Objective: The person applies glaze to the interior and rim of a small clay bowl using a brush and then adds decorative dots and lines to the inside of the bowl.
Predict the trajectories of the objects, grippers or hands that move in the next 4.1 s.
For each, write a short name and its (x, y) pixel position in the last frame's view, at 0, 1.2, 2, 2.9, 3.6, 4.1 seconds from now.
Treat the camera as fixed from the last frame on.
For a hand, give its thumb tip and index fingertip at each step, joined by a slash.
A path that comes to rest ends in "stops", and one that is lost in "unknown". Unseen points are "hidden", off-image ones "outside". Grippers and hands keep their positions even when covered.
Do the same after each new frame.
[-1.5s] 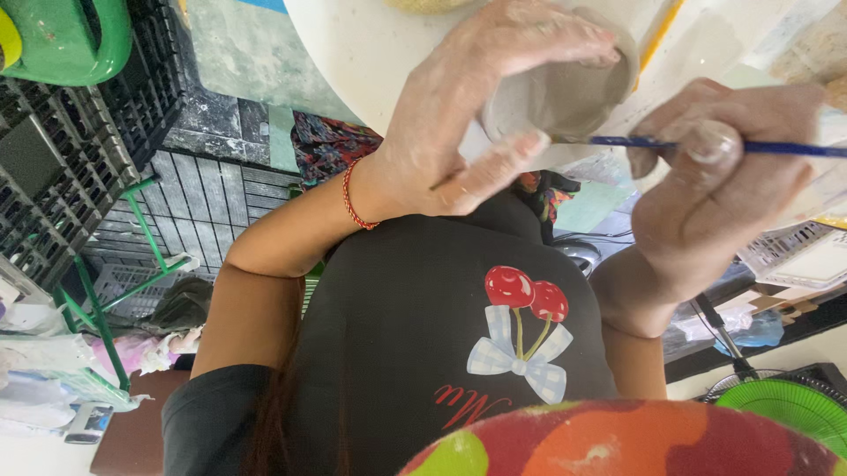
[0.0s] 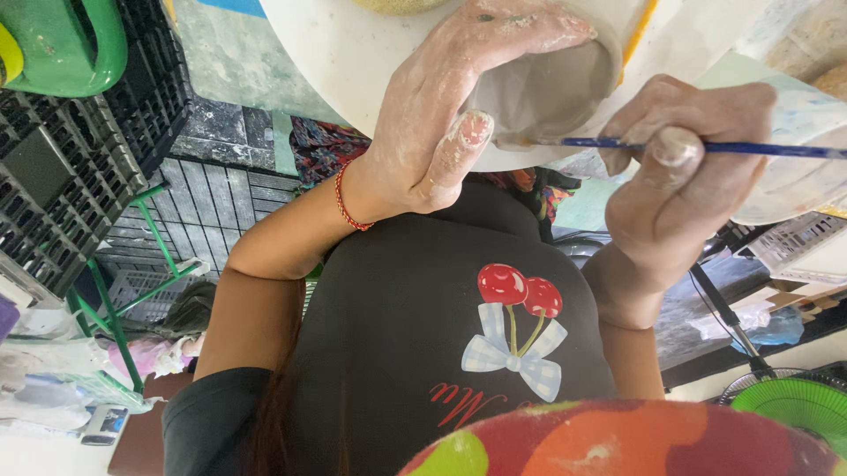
blue-handled paintbrush: (688, 145) (721, 124) (724, 134) (564, 157) (676, 215) (695, 217)
small gray clay bowl: (545, 87) (544, 90) (549, 88) (555, 91) (585, 92) (578, 89)
left hand: (486, 117)/(550, 27) (480, 121)/(548, 30) (483, 115)/(546, 31) (491, 123)/(559, 25) (457, 128)/(527, 3) (482, 171)/(542, 27)
right hand: (680, 140)/(660, 127) (798, 140)/(766, 113) (780, 173)/(754, 135) (568, 190)/(573, 168) (686, 228)/(705, 221) (715, 233)/(723, 218)

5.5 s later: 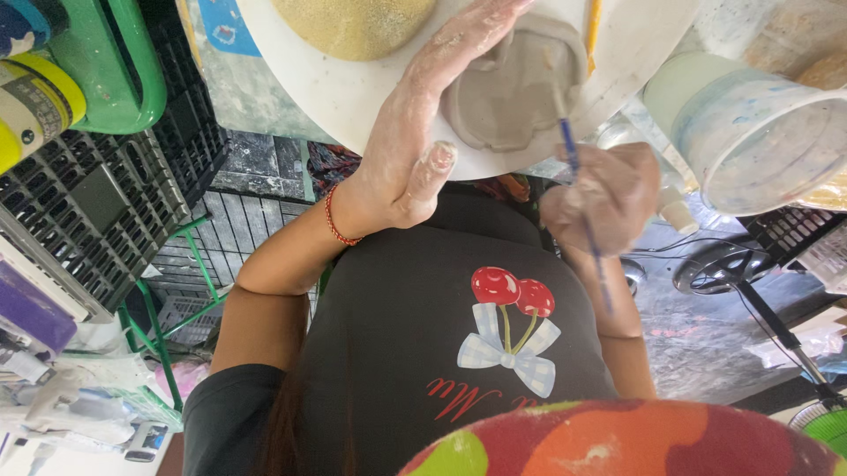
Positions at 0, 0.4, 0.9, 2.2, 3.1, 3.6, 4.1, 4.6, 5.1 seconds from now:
blue-handled paintbrush: (577, 178) (535, 164) (601, 168) (657, 109) (659, 114) (641, 166) (655, 141) (648, 147) (655, 181)
left hand: (446, 150)/(488, 28) (460, 157)/(499, 39) (458, 154)/(486, 36) (458, 151)/(486, 31) (461, 155)/(484, 32) (462, 156)/(487, 37) (465, 153)/(490, 36) (465, 153)/(488, 36) (473, 145)/(489, 41)
right hand: (570, 178)/(587, 188) (524, 165)/(540, 167) (616, 182)/(604, 166) (664, 100)/(666, 94) (657, 95)/(663, 99) (642, 161)/(664, 159) (652, 132)/(662, 127) (638, 143)/(660, 133) (646, 154)/(663, 147)

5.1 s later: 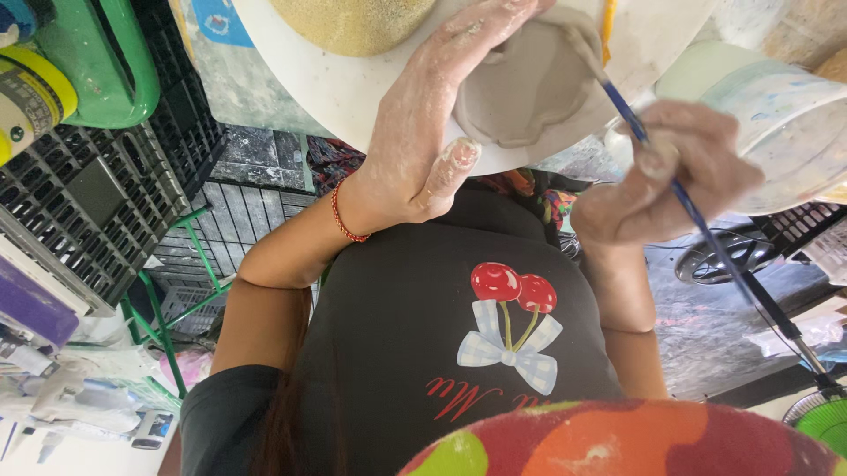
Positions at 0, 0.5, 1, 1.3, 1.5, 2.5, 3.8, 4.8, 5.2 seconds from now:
blue-handled paintbrush: (668, 178) (689, 204) (680, 167) (589, 71) outside (373, 69) stops
round yellow sponge: (353, 15) (353, 15) outside (352, 8) (329, 35) (466, 147) (399, 25) (628, 199) (603, 129)
left hand: (475, 140)/(492, 28) (496, 146)/(502, 36) (394, 50)/outside (375, 55)/outside (344, 58)/outside (473, 151)/(404, 6) (371, 94)/(336, 51) (400, 95)/outside (433, 69)/outside
right hand: (658, 148)/(676, 140) (703, 185)/(713, 174) (675, 142)/(693, 112) (576, 54)/outside (524, 18)/outside (557, 147)/(644, 110) (624, 220)/(684, 56) (565, 206)/(632, 148) (593, 136)/(600, 108)

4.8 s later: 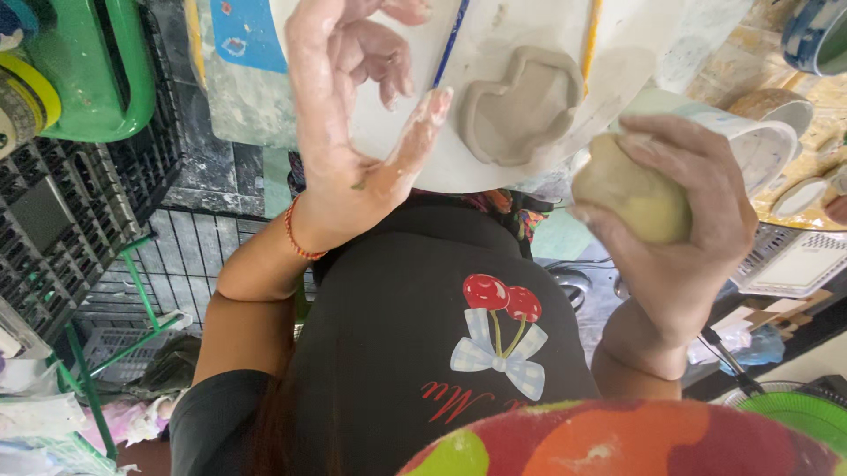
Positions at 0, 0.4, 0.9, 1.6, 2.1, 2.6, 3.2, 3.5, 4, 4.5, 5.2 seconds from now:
round yellow sponge: (633, 189) (606, 138) (598, 120) (610, 114) (569, 105) (552, 105) (589, 118) (613, 145) (587, 194) (532, 193) (450, 85)
small gray clay bowl: (523, 107) (523, 107) (523, 107) (523, 107) (523, 107) (523, 107) (523, 107) (523, 107) (523, 107) (523, 107) (542, 100)
left hand: (445, 99)/(363, 1) (466, 82)/(428, 13) (458, 95)/(432, 14) (452, 91)/(424, 22) (450, 91)/(419, 25) (451, 94)/(423, 21) (449, 99)/(435, 33) (448, 100)/(434, 31) (517, 258)/(520, 143) (507, 214)/(529, 124) (393, 68)/(393, 6)
right hand: (575, 201)/(634, 149) (591, 146)/(604, 119) (584, 142)/(587, 103) (625, 130)/(624, 103) (580, 117)/(585, 107) (559, 113)/(567, 104) (571, 113)/(567, 93) (576, 134)/(574, 121) (633, 219)/(612, 116) (580, 260)/(650, 102) (510, 175)/(542, 107)

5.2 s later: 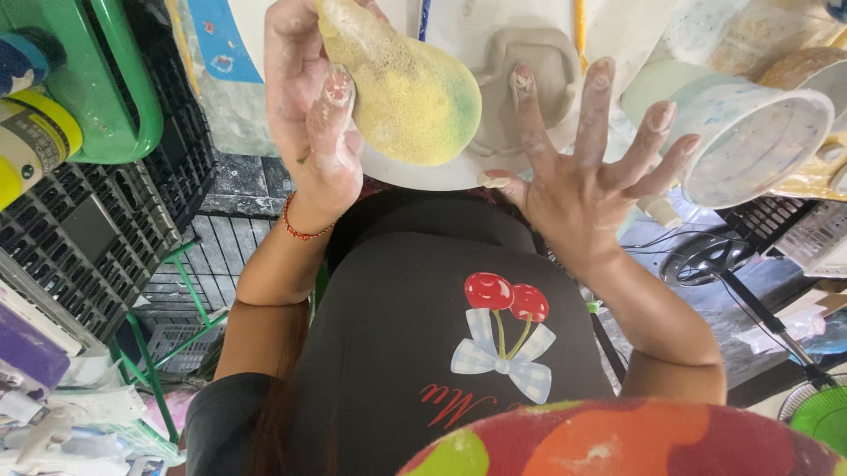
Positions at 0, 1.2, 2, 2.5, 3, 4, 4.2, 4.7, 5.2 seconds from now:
round yellow sponge: (408, 90) (412, 120) (400, 121) (400, 123) (377, 146) (459, 327) (470, 320) (483, 316) (506, 298)
small gray clay bowl: (527, 90) (535, 56) (535, 60) (536, 59) (530, 74) stops
left hand: (342, 80)/(338, 15) (341, 107)/(359, 45) (332, 107)/(357, 49) (333, 110)/(359, 53) (315, 111)/(365, 61) (465, 313)/(564, 253) (467, 303)/(556, 248) (470, 307)/(555, 240) (491, 300)/(554, 246)
right hand: (501, 170)/(528, 97) (583, 129)/(586, 89) (580, 86)/(666, 7) (577, 77)/(656, 21) (666, 91)/(673, 63) (539, 270)/(595, 199) (541, 275)/(595, 205) (569, 267)/(597, 206) (611, 236)/(598, 193)

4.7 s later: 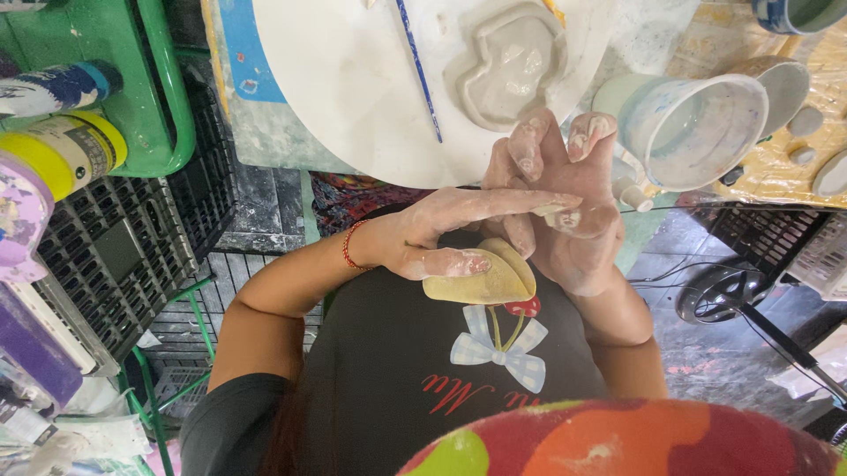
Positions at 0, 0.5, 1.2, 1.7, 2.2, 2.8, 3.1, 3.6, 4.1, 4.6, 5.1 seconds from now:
blue-handled paintbrush: (418, 63) (418, 63) (418, 63) (418, 63) (480, 39) (784, 218) (711, 173) (693, 150) (694, 143) (676, 150) (674, 153)
round yellow sponge: (482, 275) (502, 256) (453, 277) (330, 252) (355, 242) (442, 234) (492, 208) (525, 167) (525, 155) (531, 181) (491, 211)
left hand: (470, 268)/(543, 203) (489, 262)/(540, 202) (463, 260)/(537, 172) (312, 223)/(361, 67) (341, 215)/(389, 58) (443, 223)/(485, 92) (478, 208)/(499, 84) (518, 178)/(569, 90) (507, 153)/(568, 103) (510, 193)/(554, 106) (500, 197)/(521, 65)
right hand: (552, 214)/(572, 161) (585, 182)/(575, 154) (570, 169)/(602, 108) (449, 92)/(479, 68) (495, 81)/(507, 74) (795, 332)/(840, 183) (666, 181)/(796, 182) (635, 146)/(767, 151) (635, 147)/(763, 145) (734, 163)/(731, 126) (640, 162)/(736, 160)

